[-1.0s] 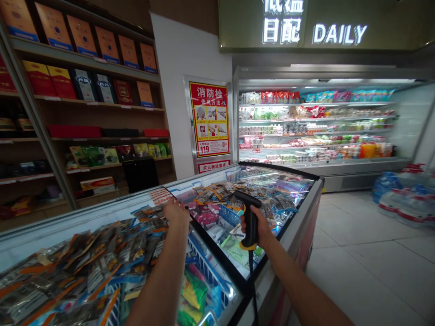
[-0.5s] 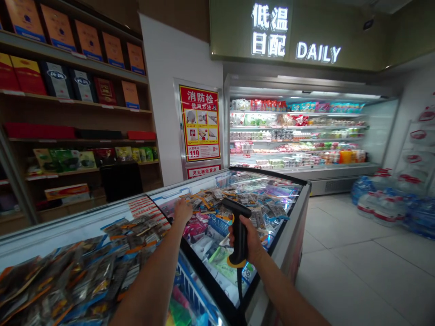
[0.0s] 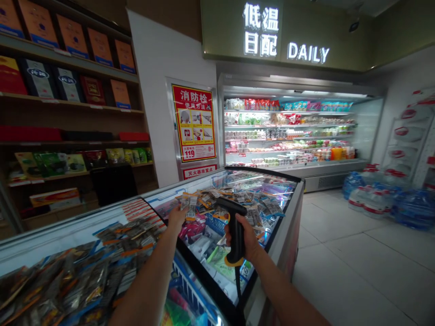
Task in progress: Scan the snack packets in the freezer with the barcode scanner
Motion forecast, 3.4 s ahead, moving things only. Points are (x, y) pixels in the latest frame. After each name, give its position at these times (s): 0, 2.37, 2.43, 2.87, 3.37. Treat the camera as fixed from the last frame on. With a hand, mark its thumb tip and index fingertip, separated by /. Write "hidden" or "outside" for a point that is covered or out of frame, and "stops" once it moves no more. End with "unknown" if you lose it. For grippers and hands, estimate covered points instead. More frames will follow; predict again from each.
clear snack packet with orange ends: hidden hidden hidden (188, 202) (165, 201)

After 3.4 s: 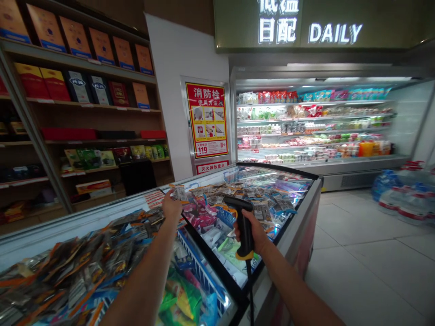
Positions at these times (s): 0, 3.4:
left hand: (178, 201)/(175, 190) (140, 205)/(134, 201)
right hand: (242, 210)/(237, 219) (250, 207)/(243, 212)

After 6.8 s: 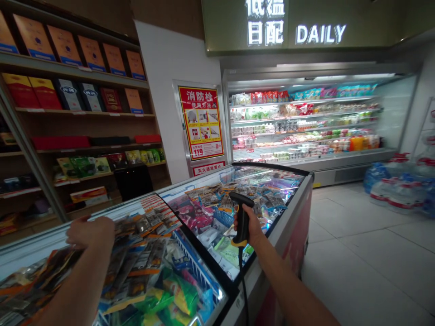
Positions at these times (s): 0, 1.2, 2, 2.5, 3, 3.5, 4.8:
clear snack packet with blue ends: hidden (195, 196) (201, 203) (193, 199) (185, 196) hidden hidden
left hand: (104, 220)/(96, 215) (197, 204)/(195, 199) (198, 207)/(197, 198) unknown
right hand: (243, 204)/(237, 209) (241, 205)/(233, 211) (238, 207)/(229, 214) (237, 208)/(229, 216) (240, 206)/(232, 213) (251, 204)/(245, 207) (243, 207)/(235, 214)

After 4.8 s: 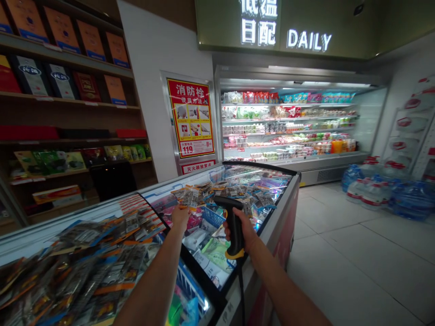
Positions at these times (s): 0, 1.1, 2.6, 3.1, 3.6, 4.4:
black and yellow barcode scanner: (234, 226) (241, 220) (237, 225) (235, 226) (233, 228) (233, 228)
left hand: (189, 209)/(189, 203) (96, 214)/(69, 209) (196, 214)/(193, 216) (197, 207)/(193, 209) (198, 210)/(197, 204) (197, 210)/(199, 207)
right hand: (233, 208)/(224, 215) (243, 206)/(236, 210) (236, 209)/(229, 215) (233, 209)/(225, 215) stops

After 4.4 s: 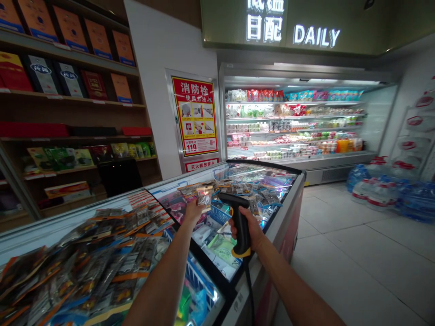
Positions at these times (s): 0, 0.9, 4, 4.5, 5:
black and yellow barcode scanner: (240, 224) (254, 218) (233, 213) (227, 228) (230, 225)
clear snack packet with orange ends: hidden hidden (192, 209) (195, 208) (181, 206)
left hand: (204, 206)/(205, 203) (129, 210)/(118, 201) (193, 205)/(188, 201) (191, 201)/(190, 196) (176, 200)/(173, 194)
right hand: (239, 206)/(232, 214) (255, 204)/(249, 209) (234, 199)/(225, 204) (225, 209)/(217, 218) (228, 207)/(220, 214)

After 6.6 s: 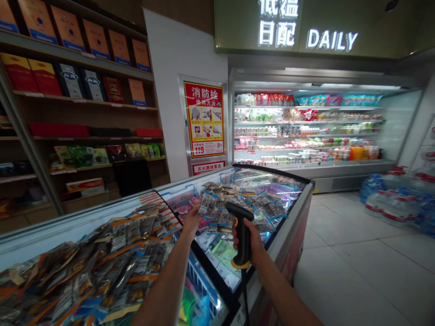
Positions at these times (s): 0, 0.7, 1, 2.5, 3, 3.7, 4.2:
clear snack packet with blue ends: (207, 206) (192, 197) (138, 201) hidden hidden hidden hidden
clear snack packet with blue ends: hidden hidden hidden (208, 207) (201, 203) hidden hidden
left hand: (202, 215)/(203, 210) (186, 208)/(187, 204) (127, 213)/(125, 209) (202, 216)/(202, 213) (197, 214)/(195, 214) (157, 224)/(162, 218) (190, 229)/(192, 222)
right hand: (243, 218)/(234, 223) (244, 218)/(236, 222) (244, 219)/(236, 222) (239, 222)/(231, 229) (238, 222)/(231, 231) (240, 221)/(232, 228) (241, 221)/(233, 226)

